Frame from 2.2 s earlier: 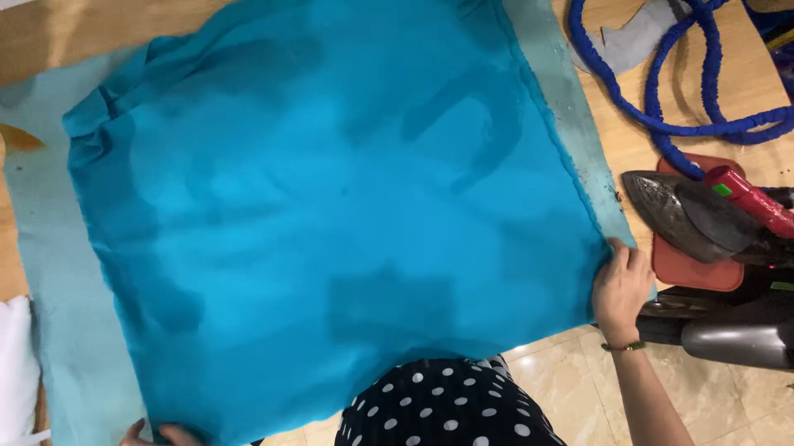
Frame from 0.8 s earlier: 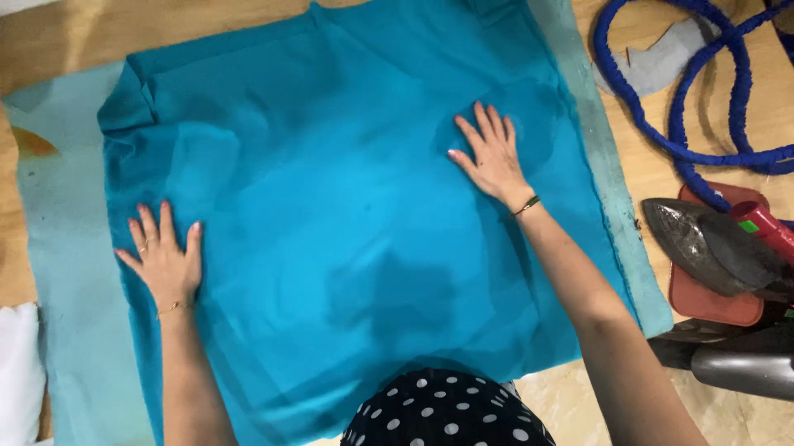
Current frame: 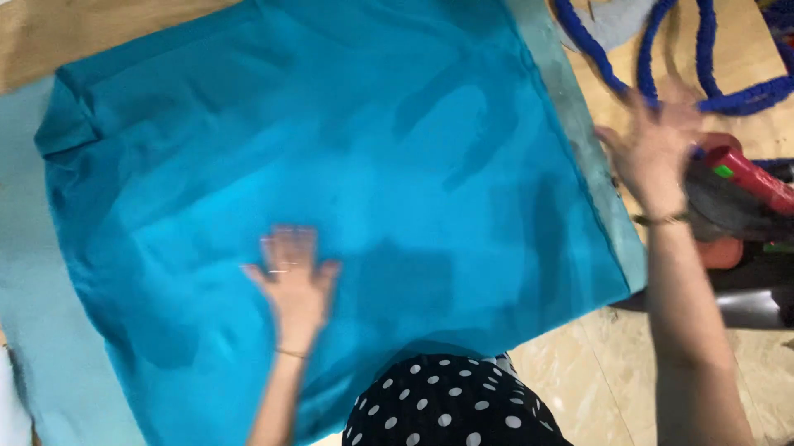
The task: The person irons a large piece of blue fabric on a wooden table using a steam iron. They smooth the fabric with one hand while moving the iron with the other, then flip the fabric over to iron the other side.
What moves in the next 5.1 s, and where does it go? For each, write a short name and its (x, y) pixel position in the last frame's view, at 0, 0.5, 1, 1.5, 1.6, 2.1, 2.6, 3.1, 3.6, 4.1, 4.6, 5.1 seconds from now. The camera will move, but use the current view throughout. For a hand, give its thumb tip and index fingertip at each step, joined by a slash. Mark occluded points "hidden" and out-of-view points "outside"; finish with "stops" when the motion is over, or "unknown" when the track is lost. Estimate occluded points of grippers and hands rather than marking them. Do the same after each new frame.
large blue fabric: (329, 198) (333, 211) (333, 211) (333, 211) (333, 211) (333, 211) (333, 211) (355, 197) (339, 192) (344, 207) stops
steam iron with red handle and blue hose: (726, 198) (705, 189) (604, 229) (528, 247) (524, 239) (532, 128) (513, 147) (517, 137) (519, 145) (513, 161) (502, 119) (452, 51)
left hand: (324, 261)/(289, 229) (454, 284)/(442, 240) (454, 284)/(441, 240) (455, 285)/(438, 241) (455, 285)/(438, 240) (452, 283)/(432, 240) (393, 210)/(374, 184) (341, 108)/(317, 86) (306, 79)/(281, 56) (358, 105)/(326, 75) (439, 183)/(408, 143) (438, 182)/(404, 144)
right hand: (596, 130)/(627, 92) (704, 181)/(740, 163) (599, 209)/(633, 187) (513, 251)/(537, 216) (506, 241)/(535, 214) (509, 104)/(548, 97) (489, 130)/(528, 118) (508, 87)/(522, 91) outside (484, 106)/(476, 81) (476, 81)/(494, 51) outside

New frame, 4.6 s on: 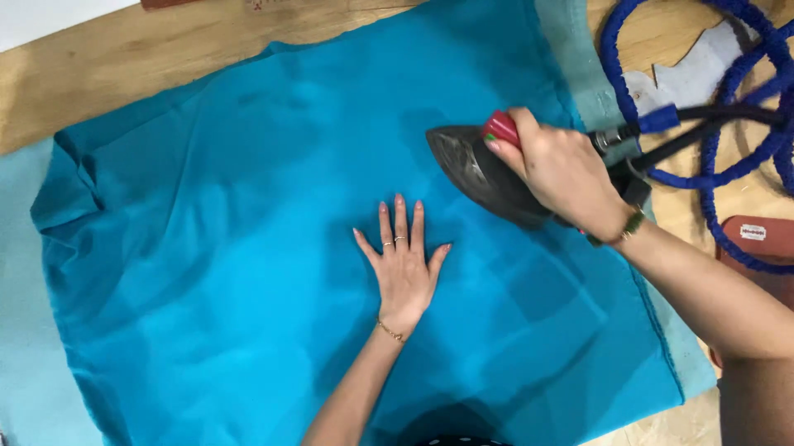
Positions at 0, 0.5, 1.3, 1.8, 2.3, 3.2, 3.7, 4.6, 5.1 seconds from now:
steam iron with red handle and blue hose: (511, 171) (460, 101) (448, 88) (457, 143) (419, 92) (460, 121) (516, 186) (529, 73) (527, 51)
left hand: (448, 245)/(415, 203) (447, 244)/(410, 204) (439, 239)/(407, 204) (426, 257)/(400, 225) (428, 260)/(401, 226) (426, 260)/(402, 227) (429, 259)/(406, 226) (430, 254)/(406, 225) (428, 251)/(403, 223)
right hand: (491, 150)/(510, 118) (425, 49)/(456, 36) (408, 30)/(440, 16) (417, 109)/(449, 96) (374, 36)/(406, 25) (426, 73)/(459, 67) (501, 157)/(531, 148) outside/(547, 9) outside

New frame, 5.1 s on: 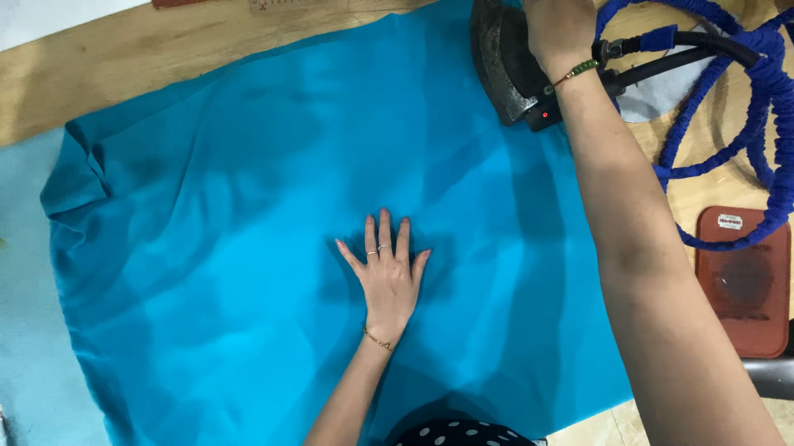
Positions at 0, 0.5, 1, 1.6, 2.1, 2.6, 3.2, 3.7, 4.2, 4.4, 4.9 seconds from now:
steam iron with red handle and blue hose: (524, 59) (527, 79) (502, 71) (500, 54) (504, 54) (493, 58) (457, 66) (413, 34) (400, 29) (401, 33) (453, 69)
left hand: (428, 250)/(404, 221) (429, 254)/(404, 221) (430, 255)/(402, 221) (429, 254)/(398, 219) (423, 234)/(393, 201) (411, 168)/(387, 145) (389, 133)/(363, 111) (266, 94)/(236, 74) (262, 96)/(232, 74) (322, 129)/(287, 101) (380, 174)/(347, 138)
right hand: (539, 0)/(536, 5) (529, 6)/(549, 3) (486, 10)/outside outside outside (479, 2)/outside (422, 44)/(453, 19) outside outside outside (423, 31)/(456, 14)

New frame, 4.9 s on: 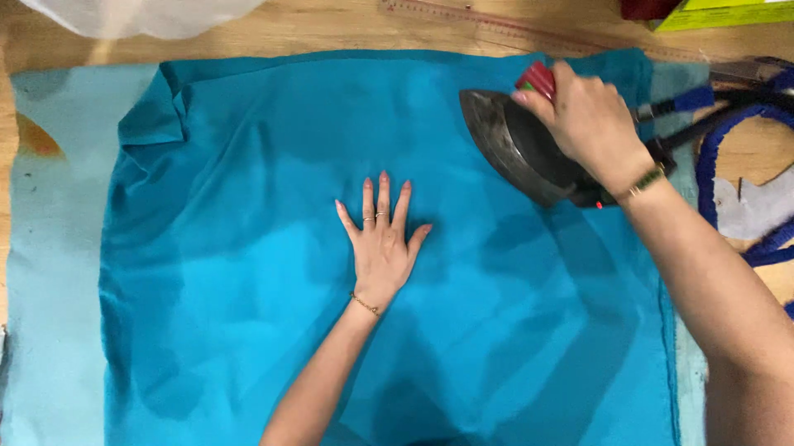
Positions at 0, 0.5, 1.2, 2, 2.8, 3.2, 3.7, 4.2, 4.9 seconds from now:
steam iron with red handle and blue hose: (538, 141) (567, 239) (467, 132) (469, 103) (480, 104) (495, 181) (456, 176) (410, 111) (405, 94)
left hand: (430, 226)/(406, 183) (434, 230)/(407, 190) (475, 276)/(453, 235) (468, 271)/(449, 234) (461, 270)/(444, 233) (453, 270)/(436, 235) (378, 250)/(347, 218) (357, 240)/(320, 209) (194, 119)/(167, 96)
right hand: (518, 97)/(558, 85) (550, 235)/(581, 212) (427, 86)/(471, 79) (431, 47)/(467, 23) (444, 49)/(476, 22) (460, 148)/(499, 128) (415, 150)/(459, 134) (361, 63)/(403, 50) (355, 46)/(401, 28)

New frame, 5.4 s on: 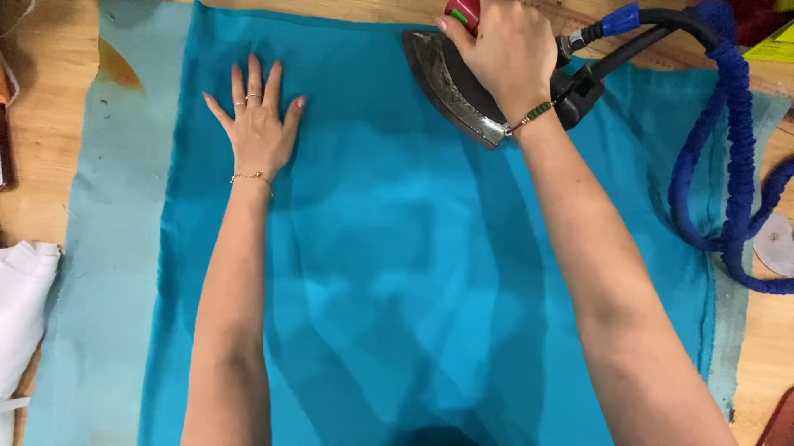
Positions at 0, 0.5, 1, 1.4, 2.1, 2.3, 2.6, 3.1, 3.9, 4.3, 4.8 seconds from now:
steam iron with red handle and blue hose: (479, 82) (483, 78) (499, 116) (550, 207) (559, 162) (580, 216) (622, 306) (579, 332) (556, 300) (540, 270) (525, 248)
left hand: (298, 96)/(270, 62) (306, 100)/(279, 64) (309, 104)/(282, 67) (312, 104)/(286, 70) (468, 282)/(446, 231) (467, 283)/(444, 233) (467, 284)/(446, 235) (503, 389)/(488, 370) (529, 409)/(517, 383) (525, 398)/(513, 375) (492, 407)/(486, 374)
right hand: (441, 24)/(485, 4) (447, 21)/(482, 6) (470, 66)/(497, 36) (522, 208)/(554, 177) (530, 144)/(563, 108) (548, 207)/(577, 172) (595, 341)/(606, 295) (541, 353)/(582, 330) (514, 300)/(564, 277) (493, 251)/(539, 229) (486, 226)/(533, 207)

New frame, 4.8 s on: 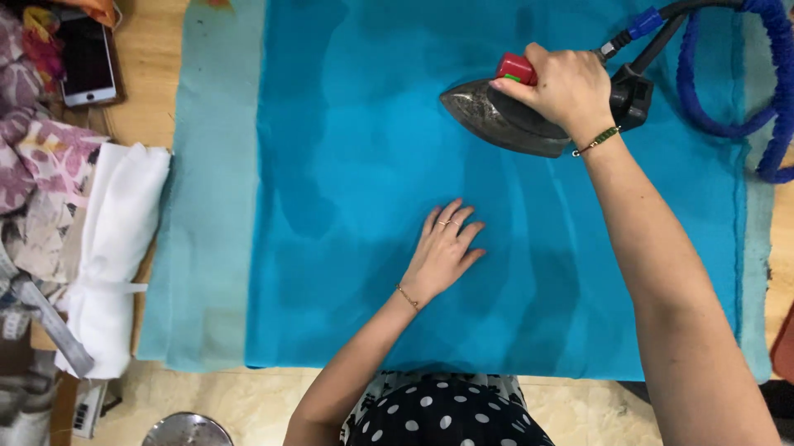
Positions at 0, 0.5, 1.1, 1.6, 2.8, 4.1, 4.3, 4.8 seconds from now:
steam iron with red handle and blue hose: (527, 111) (517, 107) (515, 77) (517, 82) (497, 50) (497, 5) (498, 2) outside
left hand: (484, 252)/(481, 225) (462, 242)/(458, 195) (460, 213)/(454, 166) (460, 207)/(452, 161) (347, 58)/(331, 42) (467, 151)/(454, 105) stops
right hand: (493, 88)/(538, 72) (484, 76)/(526, 65) (487, 43)/(532, 43) (486, 49)/(532, 50) (468, 4)/(513, 12) outside outside outside

